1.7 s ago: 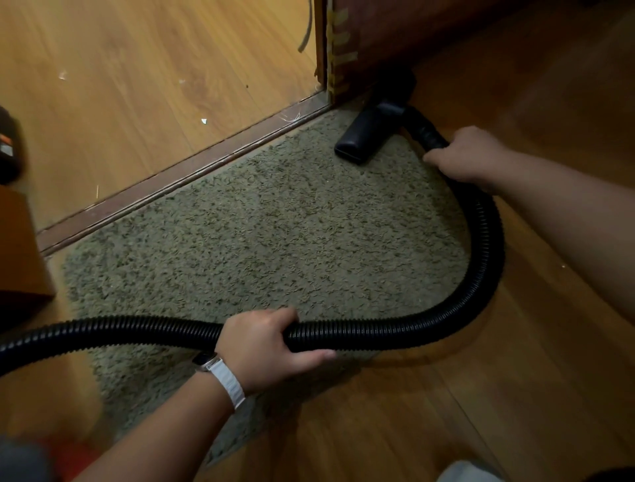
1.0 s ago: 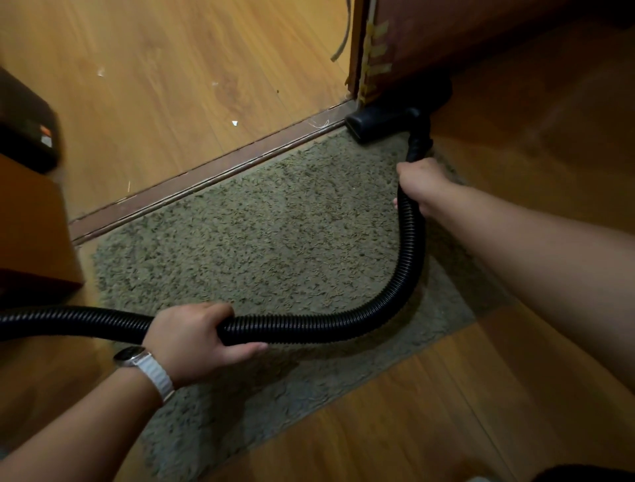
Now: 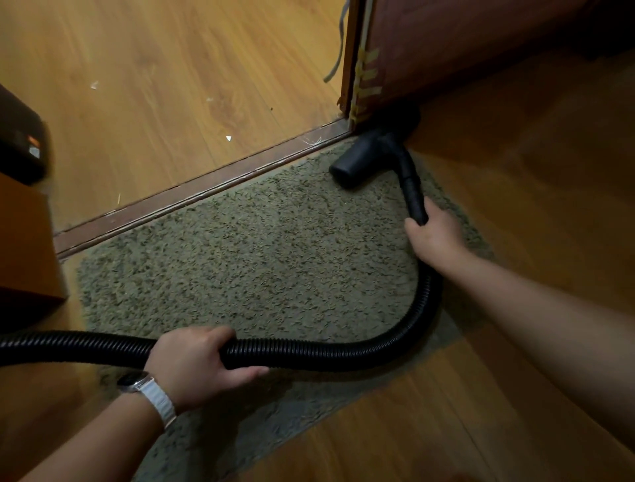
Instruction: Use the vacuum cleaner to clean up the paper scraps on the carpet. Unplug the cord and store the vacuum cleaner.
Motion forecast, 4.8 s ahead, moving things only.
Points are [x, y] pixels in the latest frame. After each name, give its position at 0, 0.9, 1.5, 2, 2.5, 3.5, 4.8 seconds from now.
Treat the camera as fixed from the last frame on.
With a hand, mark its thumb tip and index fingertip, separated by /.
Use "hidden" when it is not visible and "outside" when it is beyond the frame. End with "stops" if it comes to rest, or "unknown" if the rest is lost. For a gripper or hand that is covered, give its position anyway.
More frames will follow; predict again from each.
black vacuum hose with floor nozzle: [367, 353] [375, 386] [393, 381] [376, 412] [357, 421] [322, 392] [322, 392]
left hand: [266, 365]/[227, 359] [308, 396]/[263, 377] [323, 386]/[276, 368] [313, 422]/[282, 381] [292, 435]/[265, 395] outside outside
right hand: [409, 218]/[417, 199] [372, 267]/[345, 233] [415, 259]/[397, 221] [389, 297]/[378, 268] [374, 290]/[365, 254] outside outside

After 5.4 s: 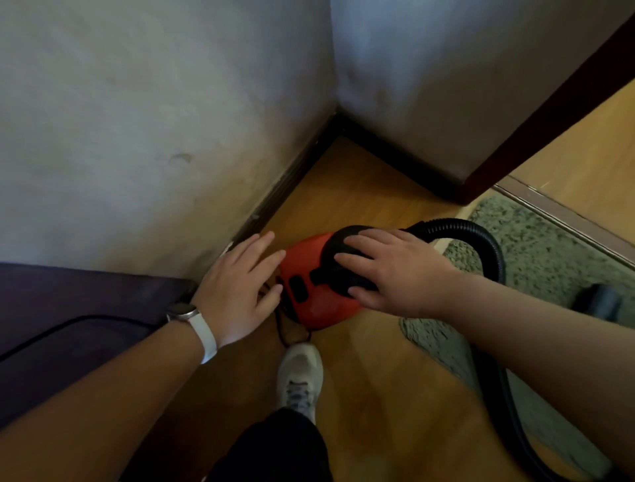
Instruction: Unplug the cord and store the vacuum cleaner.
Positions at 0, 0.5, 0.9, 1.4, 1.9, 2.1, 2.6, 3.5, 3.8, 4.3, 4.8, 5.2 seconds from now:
black power cord with plug: [99, 318] [99, 318] [99, 318] [99, 318] [92, 262] [151, 288] [180, 327] [291, 280] [296, 292] [295, 244] [292, 230] [313, 218]
left hand: [279, 285]/[281, 254] [205, 359]/[198, 308] outside unknown
right hand: [351, 289]/[344, 260] [325, 347]/[311, 285] outside/[64, 404] unknown

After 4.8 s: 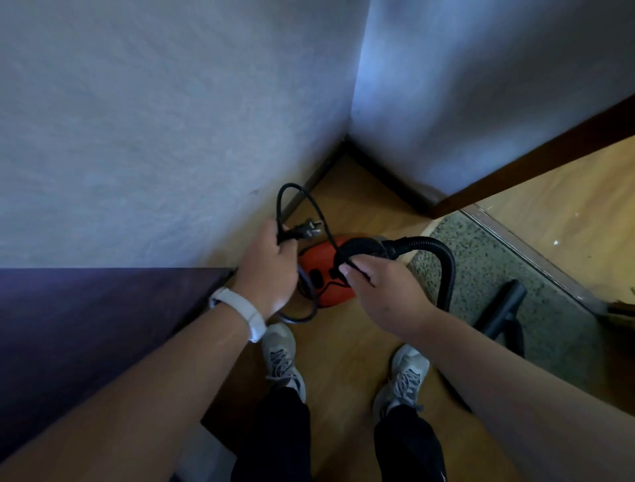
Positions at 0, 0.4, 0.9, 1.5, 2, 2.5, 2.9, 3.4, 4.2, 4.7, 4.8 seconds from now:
red canister vacuum cleaner: [335, 266] [335, 266] [335, 266] [335, 266] [335, 266] [335, 266] [335, 266] [335, 266] [351, 270] [364, 268] [372, 270]
black vacuum hose with floor nozzle: [446, 288] [446, 288] [446, 288] [446, 288] [446, 288] [446, 288] [446, 288] [469, 278] [459, 311] [519, 307] [567, 309]
black power cord with plug: [303, 229] [320, 219] [252, 240] [345, 276] [356, 269] [355, 266] [352, 258] [336, 251] [320, 236] [332, 229] [337, 229]
left hand: [290, 236]/[293, 240] [329, 220]/[336, 223] [268, 233]/[282, 226] [366, 279]/[363, 268] [377, 274]/[380, 261] [379, 268]/[371, 248] [379, 261]/[368, 245] [372, 264]/[364, 248] [375, 263]/[364, 251] [389, 254]/[376, 246] [400, 252]/[385, 244]
right hand: [342, 266]/[361, 290] [330, 279]/[350, 294] [371, 268]/[386, 285] [373, 238]/[368, 255] [386, 235]/[374, 241] [391, 245]/[383, 255] [412, 262]/[415, 249] [423, 256]/[430, 243] [428, 325]/[438, 321] [461, 323]/[469, 320] [480, 325]/[490, 322]

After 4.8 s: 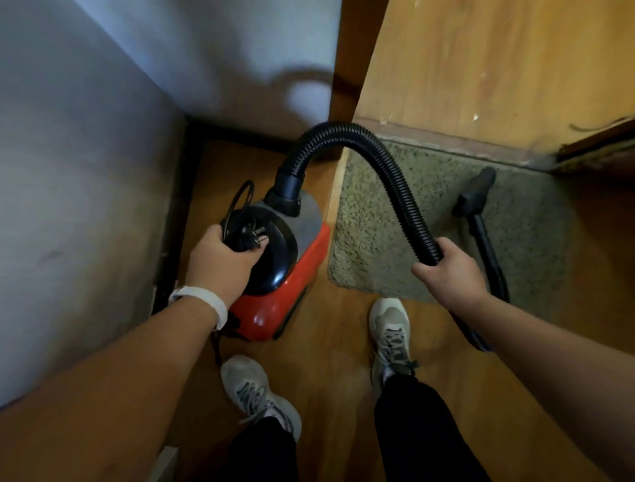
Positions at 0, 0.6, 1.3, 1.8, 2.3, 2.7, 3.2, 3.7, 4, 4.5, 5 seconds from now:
red canister vacuum cleaner: [270, 263] [280, 225] hidden hidden hidden hidden hidden hidden hidden hidden hidden
black vacuum hose with floor nozzle: [423, 244] outside hidden hidden hidden hidden hidden hidden hidden hidden hidden
right hand: [414, 263]/[423, 254] outside unknown

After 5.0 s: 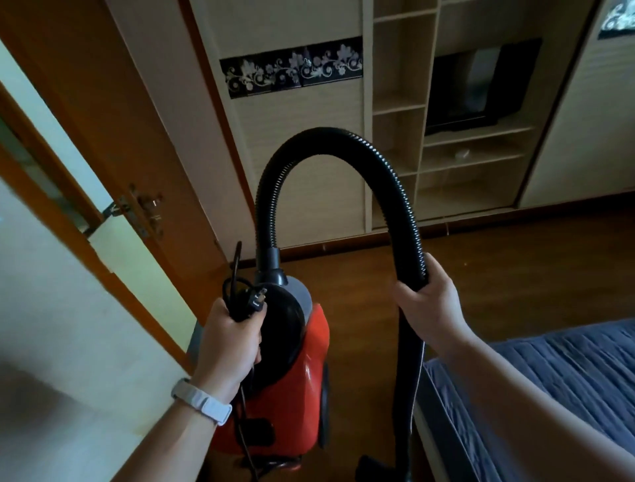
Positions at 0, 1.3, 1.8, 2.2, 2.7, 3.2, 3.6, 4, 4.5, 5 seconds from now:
red canister vacuum cleaner: [280, 368] [299, 192] [363, 158] [404, 154] [444, 137] [470, 129] [516, 123] [555, 114] [610, 105] outside
black vacuum hose with floor nozzle: [409, 258] [377, 148] [438, 124] [481, 114] [517, 96] [547, 106] [607, 100] outside outside outside
black power cord with plug: [243, 297] [295, 164] [359, 133] [406, 129] [455, 119] [486, 111] [533, 106] [570, 96] [630, 89] outside
left hand: [261, 298]/[254, 325] [302, 167]/[297, 173] [365, 137]/[361, 141] [411, 132]/[405, 137] [459, 122]/[451, 126] [488, 114]/[480, 119] [534, 110]/[527, 113] [572, 100]/[564, 102] [631, 93]/[624, 96] outside
right hand: [393, 284]/[404, 282] [368, 162]/[370, 158] [427, 135]/[431, 130] [470, 125]/[473, 115] [508, 105]/[507, 101] [538, 113]/[537, 111] [593, 105]/[596, 107] outside outside outside

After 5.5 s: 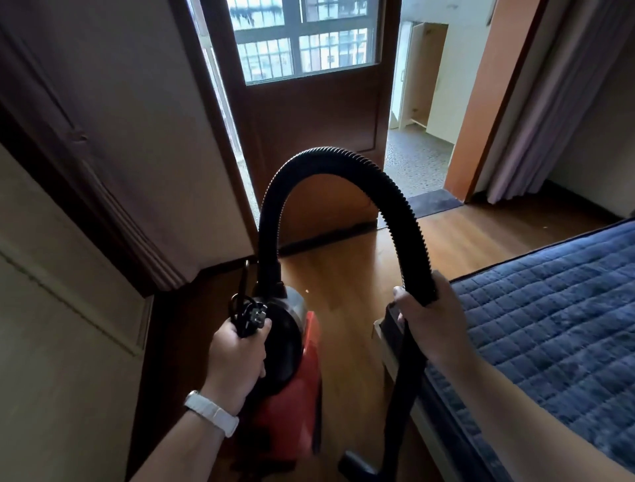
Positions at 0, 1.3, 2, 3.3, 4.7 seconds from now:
red canister vacuum cleaner: [281, 378] [257, 181] [307, 141] [387, 107] [495, 89]
black vacuum hose with floor nozzle: [417, 273] [341, 136] [371, 106] [451, 85] [566, 67]
black power cord with plug: [248, 313] [254, 152] [303, 121] [395, 91] [509, 77]
left hand: [266, 320]/[262, 336] [262, 158]/[256, 163] [308, 127]/[305, 127] [397, 97]/[393, 97] [509, 83]/[505, 81]
right hand: [395, 290]/[409, 296] [331, 146]/[336, 147] [362, 115]/[365, 111] [442, 89]/[444, 91] [556, 73]/[558, 70]

